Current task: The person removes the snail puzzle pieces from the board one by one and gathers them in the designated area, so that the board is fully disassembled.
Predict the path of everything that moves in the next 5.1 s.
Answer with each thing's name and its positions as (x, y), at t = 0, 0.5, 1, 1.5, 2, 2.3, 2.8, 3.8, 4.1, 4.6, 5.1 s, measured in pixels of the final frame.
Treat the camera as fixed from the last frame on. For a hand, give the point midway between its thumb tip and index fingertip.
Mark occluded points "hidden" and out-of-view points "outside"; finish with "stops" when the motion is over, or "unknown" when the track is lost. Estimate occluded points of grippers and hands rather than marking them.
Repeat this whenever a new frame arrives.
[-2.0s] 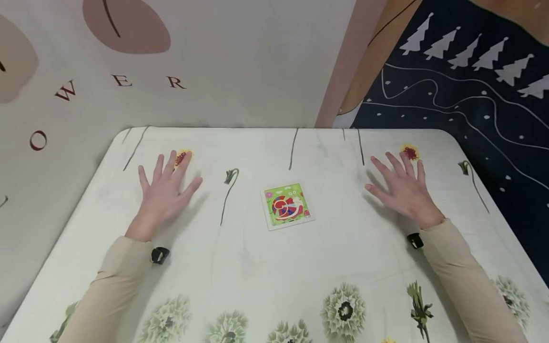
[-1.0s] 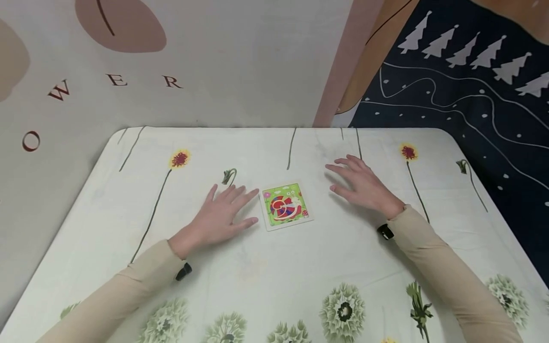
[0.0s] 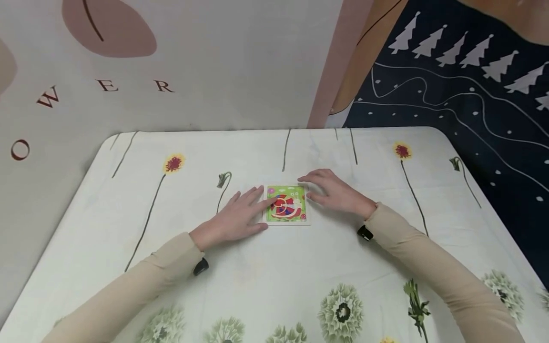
green puzzle piece with pink flower: (273, 191) (273, 191) (273, 191) (273, 191) (275, 188) (274, 188) (274, 188) (279, 186) (283, 185) (295, 183) (306, 181)
right hand: (296, 189) (282, 191) (271, 190) (265, 190) (266, 190) (267, 189) (265, 187) (270, 183) (274, 183) (286, 179) (296, 176)

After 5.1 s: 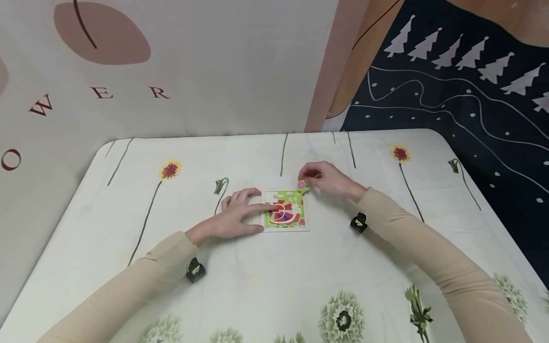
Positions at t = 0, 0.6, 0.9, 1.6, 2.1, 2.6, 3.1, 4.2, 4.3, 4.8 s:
green puzzle piece with pink flower: (303, 186) (314, 180) (318, 178) stops
right hand: (294, 180) (306, 173) (309, 170) (310, 169) (312, 171) (307, 175) (293, 183) (270, 196) stops

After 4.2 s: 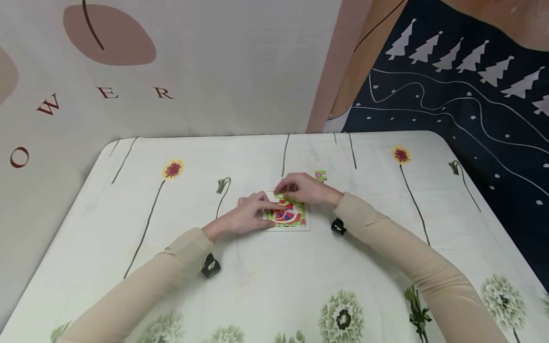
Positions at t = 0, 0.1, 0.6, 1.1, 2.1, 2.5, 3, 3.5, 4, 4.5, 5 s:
green and white puzzle edge piece: (283, 196) (283, 196) (284, 196) (285, 195) (285, 195) (285, 195) (285, 192) (287, 191) (295, 191) (309, 185) (319, 179)
right hand: (272, 196) (271, 196) (275, 196) (277, 197) (277, 192) (277, 191) (277, 186) (280, 186) (288, 185) (302, 178) (312, 172)

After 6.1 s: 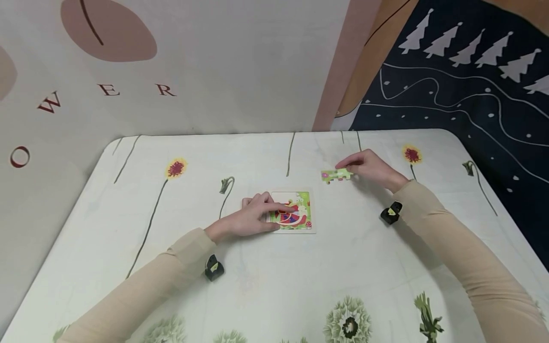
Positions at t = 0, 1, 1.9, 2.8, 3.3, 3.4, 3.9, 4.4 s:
left hand: (279, 221) (279, 220) (278, 220) (290, 221) stops
right hand: (335, 167) (335, 168) (331, 168) (313, 174) (299, 183) (296, 185) (294, 196) (295, 200)

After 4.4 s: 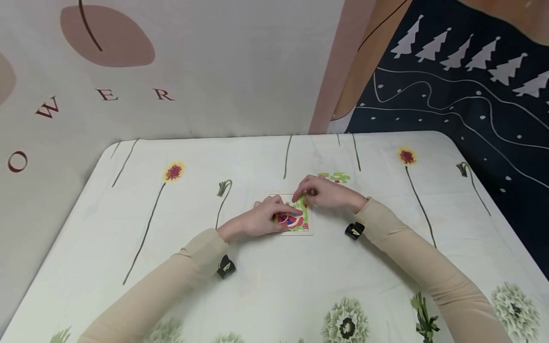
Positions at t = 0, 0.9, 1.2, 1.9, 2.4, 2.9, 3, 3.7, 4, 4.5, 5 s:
lime green puzzle corner piece: (301, 201) (300, 199) (302, 199) (314, 194) (328, 191) (340, 189) (343, 188) (356, 181) stops
right hand: (292, 201) (293, 194) (294, 192) (307, 186) (321, 183) (334, 182) (336, 182) (351, 175) stops

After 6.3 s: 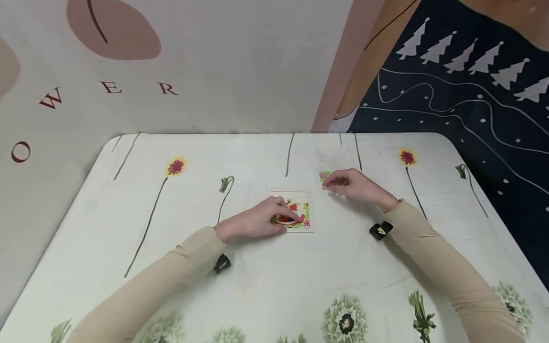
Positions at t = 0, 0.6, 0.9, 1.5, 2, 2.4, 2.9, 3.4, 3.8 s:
right hand: (319, 188) (301, 198) (301, 202) (301, 204) (300, 205) (300, 204) (300, 204) (304, 202) (312, 199)

